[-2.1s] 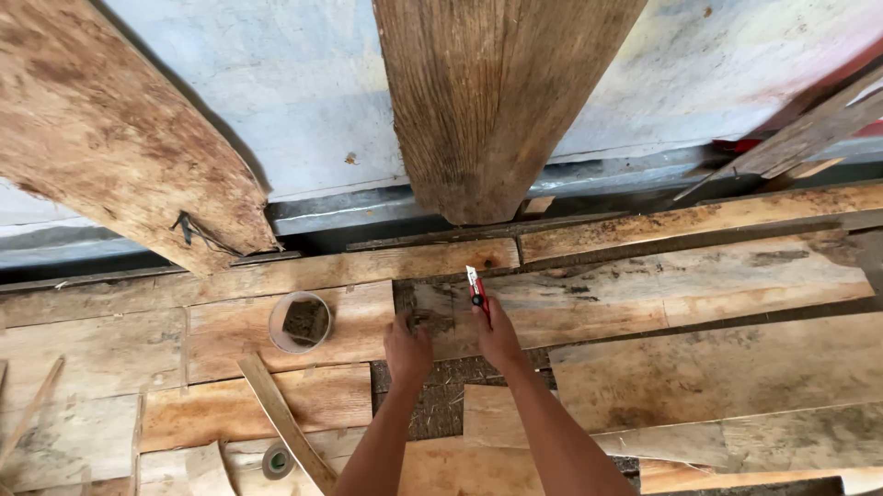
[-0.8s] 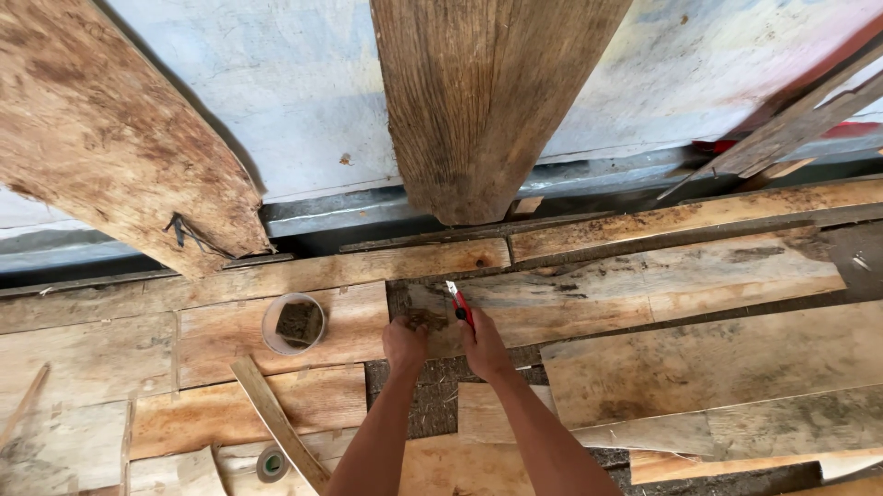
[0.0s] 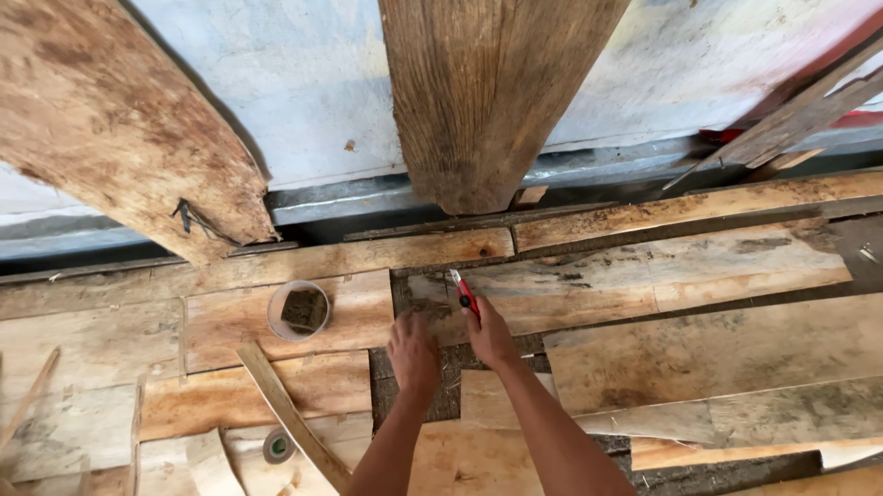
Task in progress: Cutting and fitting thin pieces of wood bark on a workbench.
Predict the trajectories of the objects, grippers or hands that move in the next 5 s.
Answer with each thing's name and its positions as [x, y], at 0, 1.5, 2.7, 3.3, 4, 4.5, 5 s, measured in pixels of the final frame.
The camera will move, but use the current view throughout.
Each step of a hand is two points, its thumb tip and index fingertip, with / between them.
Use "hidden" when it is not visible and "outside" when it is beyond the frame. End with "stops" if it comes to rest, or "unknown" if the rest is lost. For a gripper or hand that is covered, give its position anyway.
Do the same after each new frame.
red utility knife: [465, 295] [453, 335] [457, 337] [455, 332] [459, 365] [458, 341] [457, 348]
left hand: [431, 338]/[422, 313] [431, 365]/[435, 320] [438, 347]/[435, 319] stops
right hand: [464, 308]/[468, 307] [464, 368]/[461, 327] [460, 357]/[464, 321] [460, 357]/[461, 319] [463, 393]/[466, 351] [461, 366]/[465, 330] [462, 373]/[465, 334]

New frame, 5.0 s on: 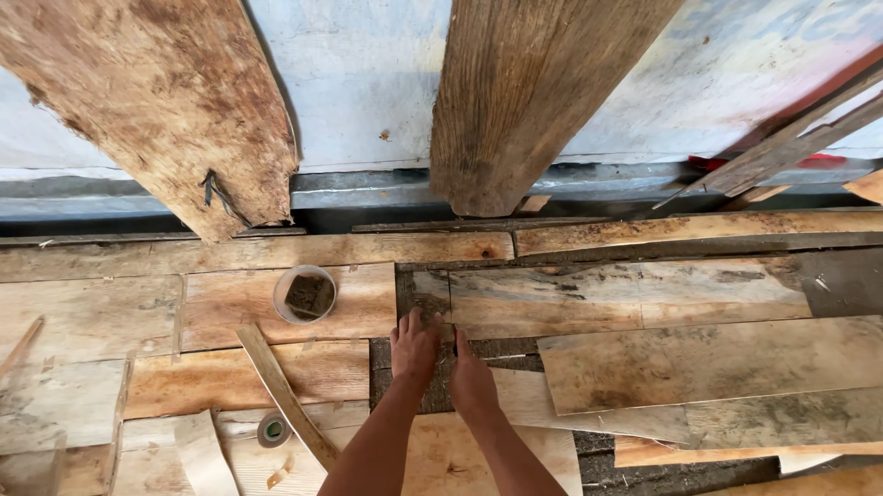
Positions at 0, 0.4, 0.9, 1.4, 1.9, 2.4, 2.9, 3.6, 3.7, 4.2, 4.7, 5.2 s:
red utility knife: [455, 342] [458, 342] [457, 341] [456, 343] [457, 356] [486, 313] [477, 310] [469, 314] [469, 315] [475, 309] [450, 300] [458, 282]
small dark bark offcut: [430, 296] [430, 296] [430, 296] [430, 296] [430, 296] [430, 296] [433, 299] [450, 297] [456, 294] [414, 306] [423, 323] [413, 288]
left hand: [431, 342]/[437, 313] [434, 339]/[438, 314] [432, 340]/[438, 314] [435, 342]/[438, 314] [435, 341]/[438, 313] [432, 342]/[415, 315] [428, 328]/[403, 321] [448, 320]/[442, 317] [452, 316]/[447, 315] [401, 325]/[395, 323] [406, 327]/[411, 324] [402, 291]/[387, 285]
right hand: [459, 366]/[464, 329] [460, 366]/[466, 329] [459, 361]/[465, 327] [460, 367]/[464, 328] [456, 384]/[464, 340] [483, 327]/[490, 326] [470, 321]/[483, 320] [468, 324]/[481, 321] [468, 324]/[478, 320] [470, 321]/[479, 315] [438, 313]/[435, 298] [441, 280]/[437, 290]

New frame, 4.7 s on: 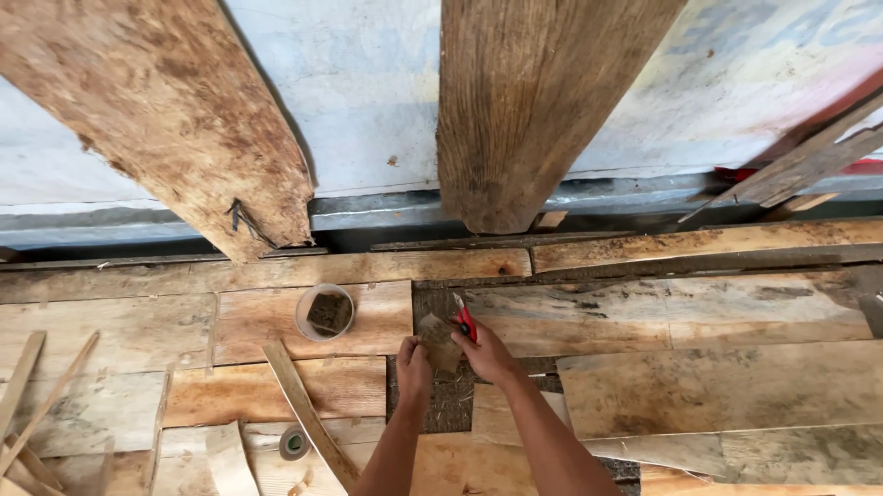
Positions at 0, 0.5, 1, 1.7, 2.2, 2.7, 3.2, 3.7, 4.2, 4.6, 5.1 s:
red utility knife: [465, 320] [473, 302] [464, 262] [551, 350] [551, 346] [537, 300] [506, 285] stops
small dark bark offcut: [439, 343] [428, 308] [434, 232] hidden hidden hidden hidden hidden hidden hidden hidden
left hand: [422, 346]/[427, 343] [418, 311]/[403, 305] [401, 255]/[399, 244] [469, 342]/[458, 334] [479, 338]/[459, 329] [488, 309]/[466, 293] [486, 299]/[468, 280] stops
right hand: [453, 333]/[451, 318] [456, 300]/[452, 310] [460, 250]/[449, 248] [535, 345]/[531, 343] [537, 344]/[530, 343] [532, 306]/[534, 296] [513, 300]/[512, 286] stops

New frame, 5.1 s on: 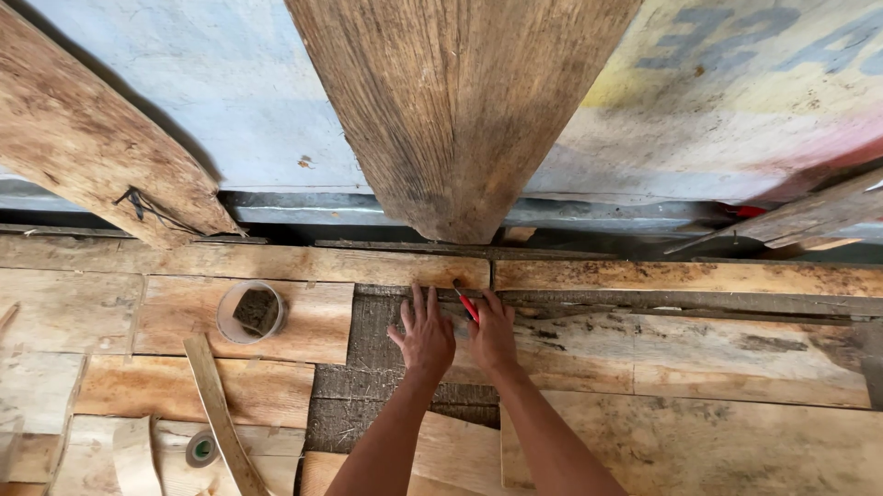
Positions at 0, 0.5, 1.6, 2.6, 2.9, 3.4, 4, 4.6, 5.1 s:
red utility knife: [468, 304] [525, 295] [541, 286] [529, 288] [528, 290] [536, 295] [499, 362] [431, 381] [404, 333]
left hand: [446, 318]/[429, 287] [445, 316]/[431, 284] [447, 315]/[433, 284] [449, 315]/[437, 285] [450, 316]/[437, 286] [446, 318]/[436, 288] [437, 369]/[440, 357] [356, 383]/[357, 362] [356, 321]/[352, 283]
right hand: [473, 325]/[473, 303] [507, 297]/[520, 286] [523, 292]/[523, 288] [513, 298]/[538, 278] [513, 300]/[536, 283] [517, 301]/[532, 282] [485, 371]/[494, 363] [417, 392]/[428, 373] [394, 347]/[407, 326]

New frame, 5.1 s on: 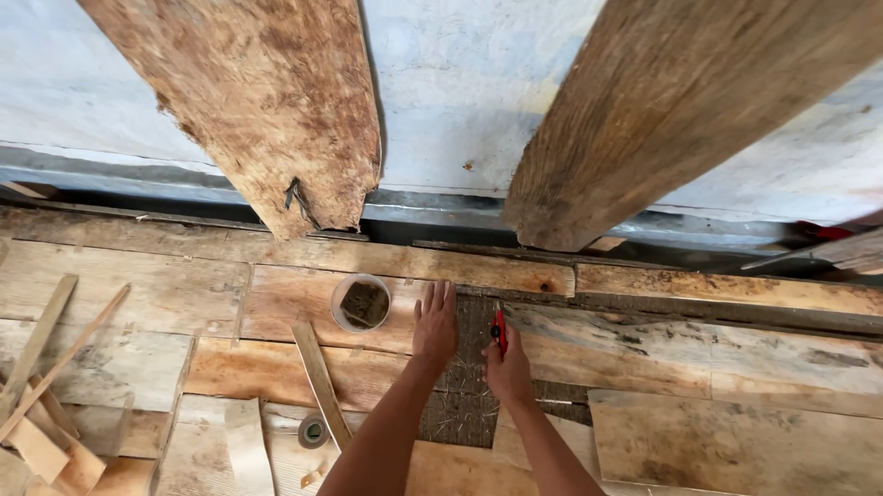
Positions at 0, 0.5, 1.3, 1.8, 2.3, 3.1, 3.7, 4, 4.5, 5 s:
red utility knife: [499, 331] [487, 296] [485, 289] [477, 280] [476, 279] [505, 286] [563, 286] [567, 288] [602, 350] [611, 359]
long grey-streaked bark sheet: [708, 361] [708, 361] [708, 361] [708, 361] [708, 361] [708, 361] [708, 361] [708, 361] [698, 361] [686, 364]
left hand: [451, 318]/[449, 282] [456, 312]/[450, 278] [458, 309]/[450, 275] [460, 309]/[451, 277] [460, 310]/[451, 277] [453, 312]/[452, 276] [457, 309]/[451, 275] [456, 308]/[454, 280] [518, 344]/[498, 322] [479, 333]/[477, 323]
right hand: [491, 343]/[499, 325] [481, 306]/[493, 284] [481, 309]/[493, 275] [473, 297]/[483, 264] [474, 299]/[484, 264] [501, 295]/[508, 282] [553, 294]/[558, 294] [557, 297]/[562, 299] [594, 353]/[597, 354] [603, 370]/[603, 367]

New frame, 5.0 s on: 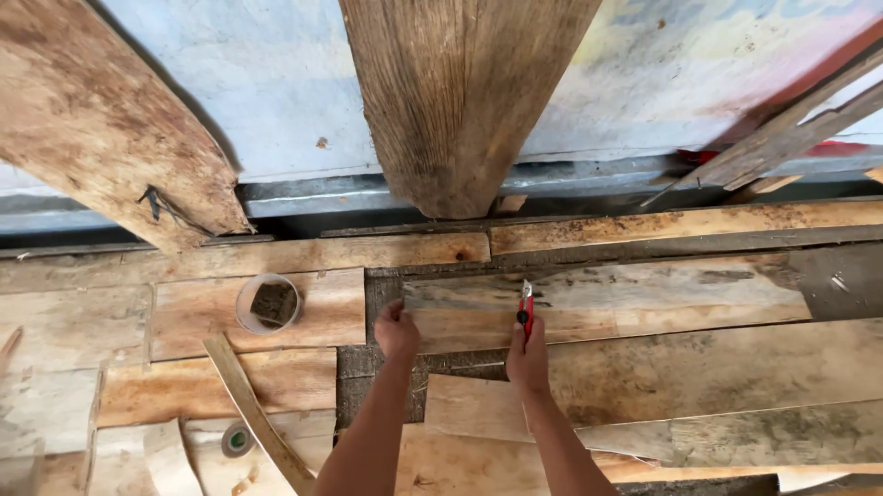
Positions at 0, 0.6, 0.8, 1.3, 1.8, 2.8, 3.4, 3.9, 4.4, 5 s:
red utility knife: [526, 311] [577, 324] [574, 317] [553, 325] [553, 330] [544, 328] stops
long grey-streaked bark sheet: [604, 302] [584, 300] [584, 284] [572, 285] [572, 283] [562, 283] stops
left hand: [404, 313]/[401, 303] [375, 320]/[374, 308] [382, 311]/[375, 298] [409, 322]/[400, 302] [430, 337]/[425, 311] [411, 337]/[419, 314] [409, 338]/[416, 316] [405, 347]/[417, 318] stops
right hand: [518, 323]/[521, 321] [559, 328]/[559, 328] [567, 313]/[568, 315] [534, 321]/[560, 320] [538, 319]/[551, 325] [525, 321]/[545, 320] [525, 324]/[551, 318] [526, 321]/[544, 316] stops

